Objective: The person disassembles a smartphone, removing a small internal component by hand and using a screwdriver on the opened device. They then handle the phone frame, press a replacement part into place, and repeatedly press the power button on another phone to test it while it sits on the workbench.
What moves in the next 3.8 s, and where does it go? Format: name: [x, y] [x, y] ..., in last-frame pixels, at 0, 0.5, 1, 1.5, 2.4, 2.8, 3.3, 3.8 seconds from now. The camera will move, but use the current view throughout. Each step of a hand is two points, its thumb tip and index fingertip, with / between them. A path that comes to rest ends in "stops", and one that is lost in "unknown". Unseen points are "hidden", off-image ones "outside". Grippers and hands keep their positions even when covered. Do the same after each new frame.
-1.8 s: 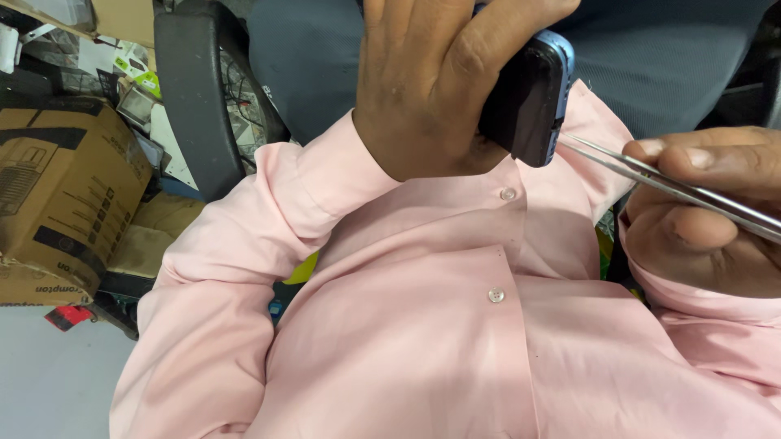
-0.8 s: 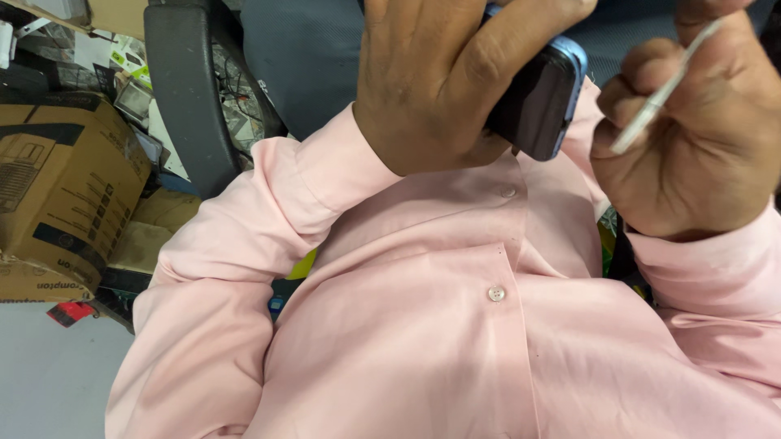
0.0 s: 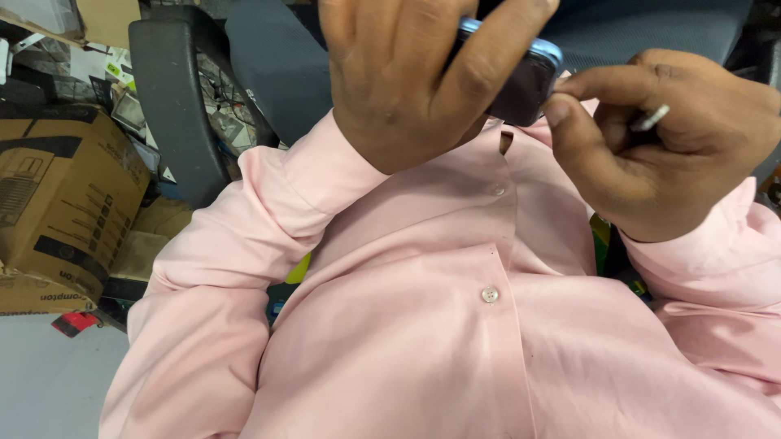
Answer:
blue smartphone with black screen: [510, 71] [506, 54] [512, 55] [522, 60] [561, 55] [535, 80] [570, 97] [546, 99]
metal tweezers: [649, 119] [659, 50] [610, 64] [636, 46] [631, 122] [608, 149] [634, 193] [612, 189]
left hand: [512, 60]/outside [493, 40]/outside [509, 54]/outside [503, 42]/outside [540, 89]/outside [527, 69]/[523, 44] [557, 125]/[572, 72] [542, 103]/[538, 74]
right hand: [561, 102]/[576, 93] [616, 81]/[630, 83] [584, 78]/[592, 85] [607, 99]/[616, 97] [560, 90]/[587, 51] [532, 117]/[570, 66] [575, 119]/[603, 91] [541, 120]/[571, 95]

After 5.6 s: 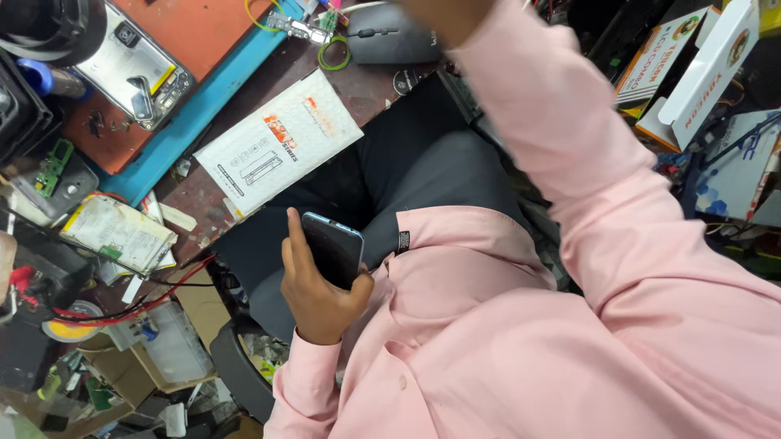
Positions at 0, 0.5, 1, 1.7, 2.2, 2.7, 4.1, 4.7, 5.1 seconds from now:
blue smartphone with black screen: [332, 250] [351, 233] [448, 104] [485, 179] [360, 226] [367, 223] [343, 214] [336, 201] [327, 201]
white charging cable: hidden hidden hidden [542, 6] [496, 73] [523, 100] [468, 92] [444, 90] [435, 89]
left hand: [356, 267]/[287, 207] [373, 251]/[311, 185] [468, 137]/[459, 32] [464, 224]/[491, 130] [370, 245]/[343, 173] [375, 251]/[359, 174] [352, 226]/[339, 156] [370, 218]/[347, 145] [347, 192]/[360, 154]

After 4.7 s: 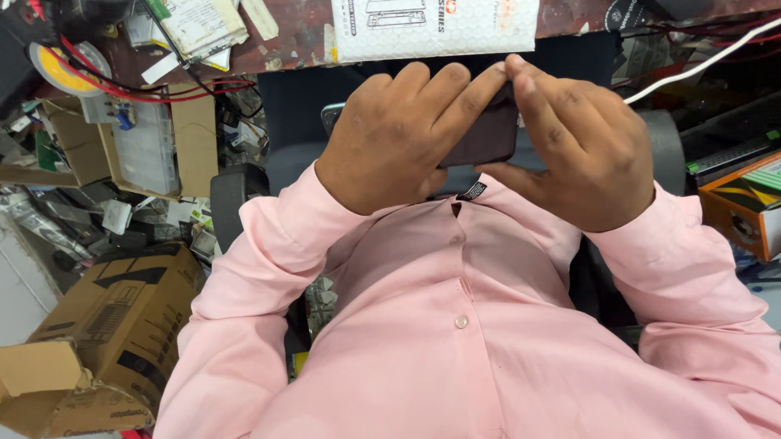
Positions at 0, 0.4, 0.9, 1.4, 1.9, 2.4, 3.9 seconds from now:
blue smartphone with black screen: [439, 122] [437, 118] [449, 71] [455, 49] [448, 33] [439, 42] [453, 33]
white charging cable: [683, 76] [697, 70] outside outside outside outside outside
left hand: [450, 158]/[500, 65] [451, 117]/[515, 87] [399, 112]/outside [389, 78]/outside [393, 31]/outside [387, 42]/outside [395, 39]/outside
right hand: [473, 160]/[525, 75] [482, 159]/[527, 93] [488, 125]/[581, 37] [496, 110]/[656, 42] [493, 96]/[600, 10] [484, 103]/[551, 25] [497, 82]/outside

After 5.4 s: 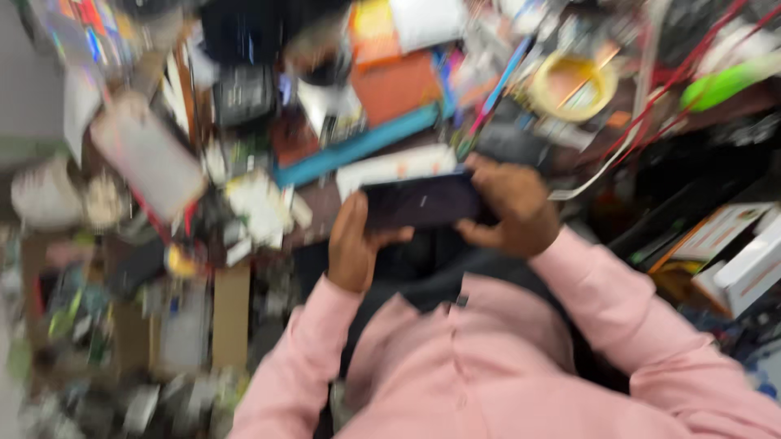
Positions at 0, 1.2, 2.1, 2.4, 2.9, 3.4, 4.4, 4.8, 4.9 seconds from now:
blue smartphone with black screen: [419, 202] [424, 198] [419, 198] [391, 192] [388, 198] [391, 197] [390, 184] stops
white charging cable: [600, 171] [604, 169] [607, 166] [610, 155] [612, 148] [609, 150] [565, 173] stops
left hand: [357, 200]/[377, 185] [368, 200]/[377, 181] [370, 201]/[380, 182] [338, 194]/[345, 179] [335, 195]/[340, 174] [339, 192]/[344, 171] [351, 188]/[354, 172] [362, 191]/[340, 177] [363, 192]/[335, 180]
right hand: [460, 223]/[478, 176] [460, 226]/[471, 171] [457, 224]/[473, 162] [462, 213]/[479, 160] [473, 199]/[473, 188] [473, 200]/[473, 187] [448, 214]/[447, 189] [451, 207]/[443, 192] [451, 207]/[444, 192]

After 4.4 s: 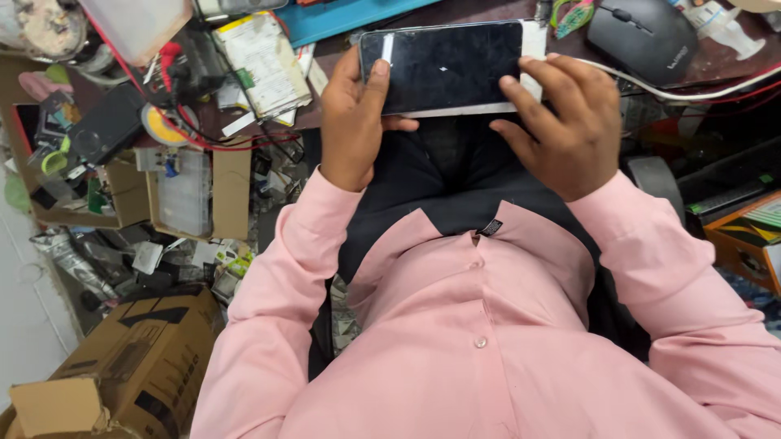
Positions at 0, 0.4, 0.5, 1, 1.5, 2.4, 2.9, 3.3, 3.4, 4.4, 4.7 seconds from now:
blue smartphone with black screen: [442, 68] [443, 67] [442, 69] [455, 53] stops
white charging cable: [659, 94] [654, 93] [653, 92] [680, 85] stops
left hand: [384, 62]/[389, 39] [398, 69]/[371, 44] [398, 71]/[363, 47] [380, 64]/[362, 52] [396, 76]/[392, 62] [438, 106]/[420, 44] [436, 106]/[414, 46] [436, 104]/[413, 47] [436, 104]/[414, 46] [436, 94]/[416, 36] [439, 88]/[419, 30]
right hand: [500, 122]/[510, 88] [504, 113]/[502, 91] [504, 114]/[502, 92] [495, 124]/[499, 99] [466, 106]/[470, 66] [475, 110]/[472, 62] [471, 115]/[469, 66] [471, 115]/[469, 68] [472, 114]/[470, 67] [473, 107]/[471, 59] [475, 102]/[473, 53]

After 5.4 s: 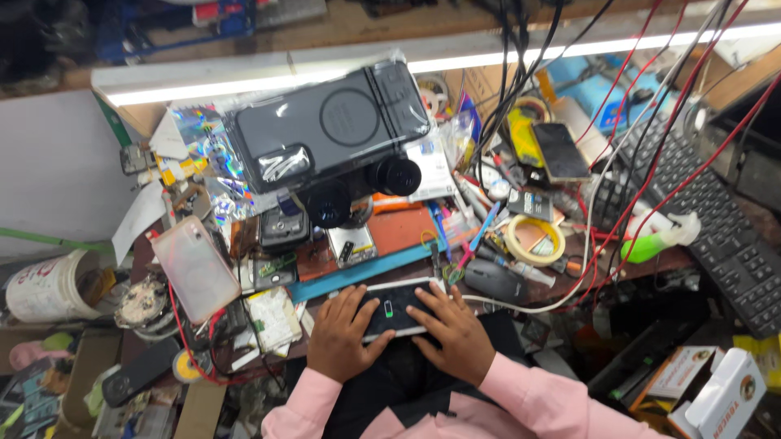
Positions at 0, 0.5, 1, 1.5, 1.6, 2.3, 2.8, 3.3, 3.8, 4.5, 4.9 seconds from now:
right hand: [418, 339]/[408, 309] [419, 345]/[409, 313] [428, 351]/[419, 320] [434, 346]/[448, 299] [437, 346]/[450, 300] [413, 340]/[435, 297] [412, 340]/[430, 297] [411, 340]/[426, 299] [447, 308]/[445, 300] stops

